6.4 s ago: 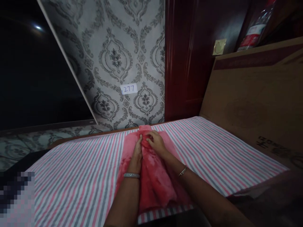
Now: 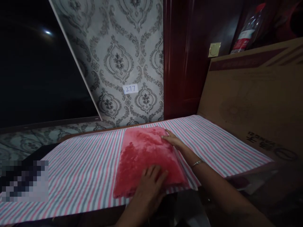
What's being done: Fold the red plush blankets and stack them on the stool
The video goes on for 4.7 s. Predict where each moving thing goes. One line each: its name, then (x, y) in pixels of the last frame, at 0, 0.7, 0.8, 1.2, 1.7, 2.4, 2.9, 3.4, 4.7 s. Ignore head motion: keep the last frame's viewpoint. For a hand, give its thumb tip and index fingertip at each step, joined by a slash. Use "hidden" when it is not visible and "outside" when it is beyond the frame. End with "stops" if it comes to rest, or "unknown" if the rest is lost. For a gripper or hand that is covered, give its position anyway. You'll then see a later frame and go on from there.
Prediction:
left hand: (162, 189)/(167, 173) (171, 185)/(173, 173) (172, 186)/(174, 172) (176, 188)/(180, 173) (181, 206)/(185, 193) (141, 177)/(139, 167) (132, 194)/(135, 188) (129, 205)/(134, 207) (130, 203)/(133, 200)
right hand: (161, 136)/(162, 129) (161, 131)/(162, 128) (161, 131)/(162, 127) (163, 132)/(164, 127) (155, 144)/(154, 137) (140, 144)/(139, 137) (140, 143)/(139, 137) (140, 143)/(139, 137) (141, 195)/(134, 198)

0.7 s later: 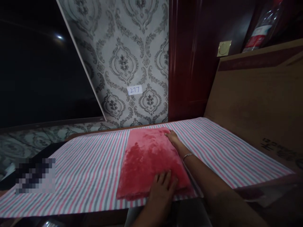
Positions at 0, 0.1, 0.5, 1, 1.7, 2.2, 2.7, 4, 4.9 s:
left hand: (174, 191)/(177, 178) (175, 192)/(178, 177) (179, 194)/(184, 179) (185, 215)/(189, 200) (143, 181)/(141, 169) (134, 198)/(136, 191) (130, 209)/(136, 211) (131, 207)/(135, 204) (135, 189)/(137, 184)
right hand: (165, 133)/(166, 130) (165, 132)/(166, 128) (167, 134)/(168, 129) (158, 146)/(158, 139) (143, 145)/(142, 138) (143, 144)/(143, 138) (143, 144)/(142, 138) (142, 199)/(136, 202) (143, 192)/(139, 194)

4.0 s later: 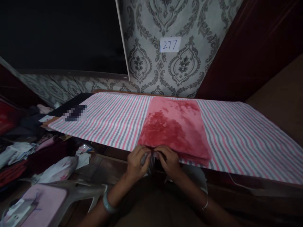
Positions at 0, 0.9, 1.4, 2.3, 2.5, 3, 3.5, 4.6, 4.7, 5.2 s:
left hand: (149, 153)/(152, 152) (153, 143)/(155, 140) (153, 141)/(155, 144) (155, 142)/(154, 147) (154, 142)/(154, 148) (154, 142)/(154, 147) (154, 142)/(153, 148) (155, 141)/(156, 147) (155, 140)/(156, 146) (147, 143)/(149, 140)
right hand: (158, 151)/(153, 152) (161, 147)/(157, 147) (159, 143)/(156, 144) (157, 142)/(156, 145) (157, 142)/(156, 145) (156, 145)/(157, 148) (157, 143)/(156, 147) (158, 133)/(160, 137) (159, 133)/(160, 136) (170, 165)/(169, 165)

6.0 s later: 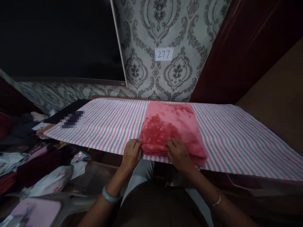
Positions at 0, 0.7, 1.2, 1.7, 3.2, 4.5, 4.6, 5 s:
red plush blanket: (172, 131) (171, 130) (171, 130) (171, 129) (172, 127) (166, 132) stops
left hand: (138, 147)/(144, 143) (138, 145)/(144, 145) (152, 147)/(155, 149) (146, 141)/(151, 143) (135, 140)/(136, 142) (167, 132)/(164, 121) (166, 133)/(162, 120) (162, 110)/(161, 104)
right hand: (171, 149)/(165, 148) (171, 146)/(166, 149) (173, 147)/(166, 143) (169, 147)/(163, 144) (184, 152)/(176, 155) (173, 116)/(176, 110) stops

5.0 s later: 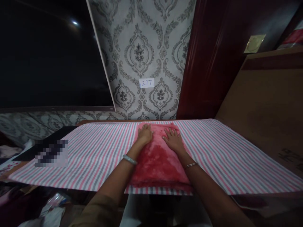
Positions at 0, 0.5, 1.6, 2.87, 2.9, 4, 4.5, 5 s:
left hand: (152, 132)/(150, 127) (153, 135)/(148, 128) (166, 157)/(166, 146) (165, 155)/(165, 145) (165, 155)/(165, 145) (166, 156)/(166, 144) (159, 150)/(158, 140) (159, 152)/(157, 141)
right hand: (163, 137)/(165, 130) (164, 136)/(166, 130) (177, 186)/(176, 191) (253, 222)/(252, 217) (253, 222)/(251, 211) (203, 182)/(194, 170) (198, 169)/(191, 155) (164, 143)/(166, 134)

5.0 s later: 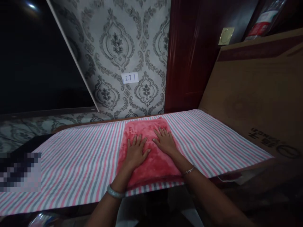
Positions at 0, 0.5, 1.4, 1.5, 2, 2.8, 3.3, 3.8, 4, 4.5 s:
left hand: (149, 149)/(146, 138) (149, 150)/(142, 137) (148, 149)/(141, 138) (148, 150)/(141, 138) (141, 126)/(140, 123) (141, 128)/(137, 124) (140, 128)/(137, 123) stops
right hand: (153, 139)/(155, 130) (153, 139)/(154, 131) (153, 140)/(154, 131) (153, 140)/(154, 131) (152, 122)/(152, 118) (152, 125)/(153, 121) (157, 123)/(155, 122) (158, 119)/(156, 120) (157, 120)/(156, 122) (158, 121)/(157, 123)

